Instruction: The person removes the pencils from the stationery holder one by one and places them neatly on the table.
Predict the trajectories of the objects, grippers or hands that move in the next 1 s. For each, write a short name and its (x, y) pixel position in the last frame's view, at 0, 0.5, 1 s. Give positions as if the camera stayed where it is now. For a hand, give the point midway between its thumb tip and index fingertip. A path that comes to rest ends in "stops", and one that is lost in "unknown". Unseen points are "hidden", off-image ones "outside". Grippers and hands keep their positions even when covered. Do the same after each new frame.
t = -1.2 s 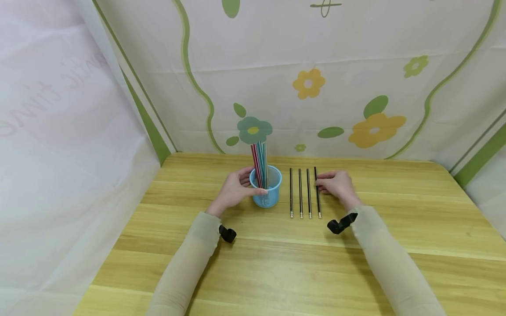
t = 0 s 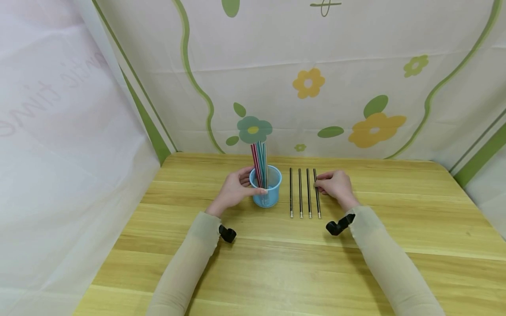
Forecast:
right hand: (316, 182) (315, 173) (297, 161)

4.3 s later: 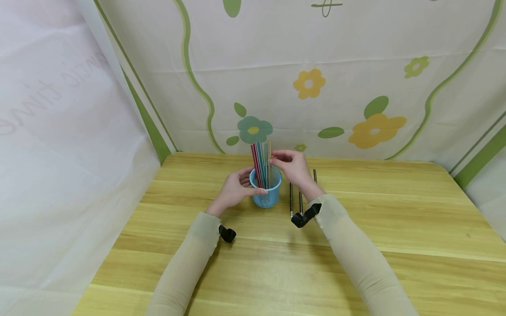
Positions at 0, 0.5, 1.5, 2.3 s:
yellow pencil: (270, 166) (273, 163) (280, 155) (296, 144)
right hand: (270, 156) (273, 154) (281, 142) (301, 130)

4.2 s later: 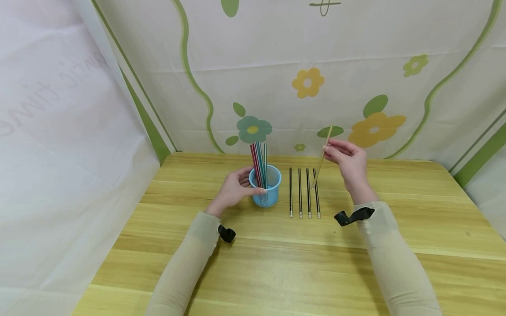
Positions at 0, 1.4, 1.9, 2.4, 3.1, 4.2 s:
yellow pencil: (322, 159) (330, 187) (329, 191) stops
right hand: (328, 143) (331, 172) (329, 176) (326, 179) (325, 179) (322, 169)

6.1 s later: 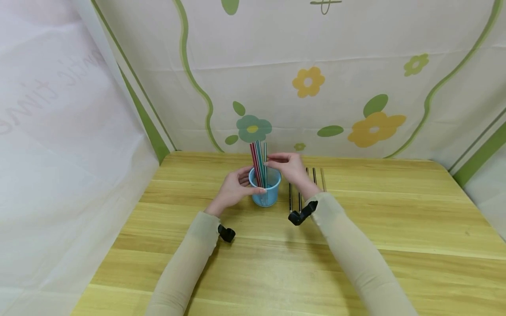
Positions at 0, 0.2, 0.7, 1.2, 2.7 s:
teal striped pencil: (266, 167) (266, 167) (265, 167) (267, 166) (279, 154)
right hand: (266, 159) (265, 159) (265, 159) (267, 157) (283, 137)

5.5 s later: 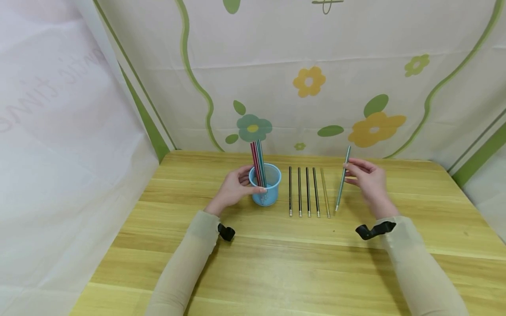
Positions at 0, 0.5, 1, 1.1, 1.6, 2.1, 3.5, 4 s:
teal striped pencil: (343, 179) (345, 188) (340, 192) (339, 193) (337, 194) (337, 193) (337, 193) hidden
right hand: (347, 162) (346, 170) (338, 177) (338, 177) (336, 179) (336, 179) (325, 159) (299, 158)

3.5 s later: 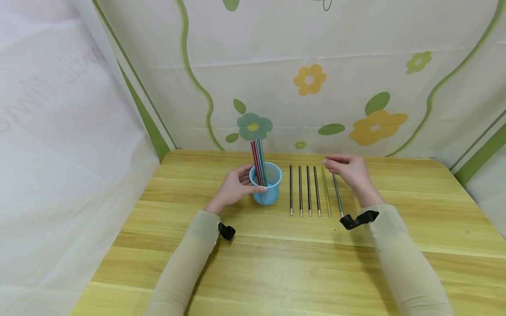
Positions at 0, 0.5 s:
right hand: (326, 158) (300, 157)

